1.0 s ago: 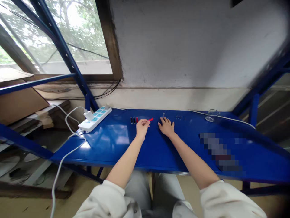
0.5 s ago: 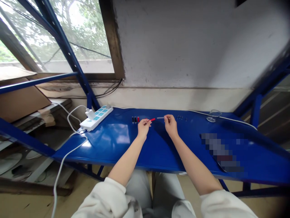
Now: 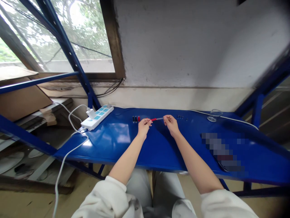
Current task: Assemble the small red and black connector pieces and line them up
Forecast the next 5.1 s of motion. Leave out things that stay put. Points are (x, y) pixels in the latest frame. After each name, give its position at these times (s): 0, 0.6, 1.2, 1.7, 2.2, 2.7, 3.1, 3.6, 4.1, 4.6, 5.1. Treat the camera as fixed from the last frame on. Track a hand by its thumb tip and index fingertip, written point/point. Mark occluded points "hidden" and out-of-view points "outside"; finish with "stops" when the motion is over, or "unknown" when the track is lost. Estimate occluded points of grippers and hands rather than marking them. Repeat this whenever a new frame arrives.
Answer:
left hand: (151, 121)/(151, 120) (155, 122)/(154, 121) (143, 116)/(145, 115) (146, 119)/(148, 120) (147, 120)/(148, 123) (147, 120)/(148, 124) (147, 120)/(148, 124) (150, 120)/(148, 112) (148, 120)/(151, 119) (156, 121)/(158, 119) (155, 120)/(156, 120)
right hand: (164, 117)/(164, 118) (160, 121)/(160, 121) (152, 123)/(152, 124) (148, 123)/(149, 123) (163, 121)/(162, 120) (166, 121)/(165, 124) (165, 122)/(164, 124) (165, 122)/(164, 125) (164, 122)/(163, 125) (165, 120)/(165, 127) (163, 121)/(162, 123)

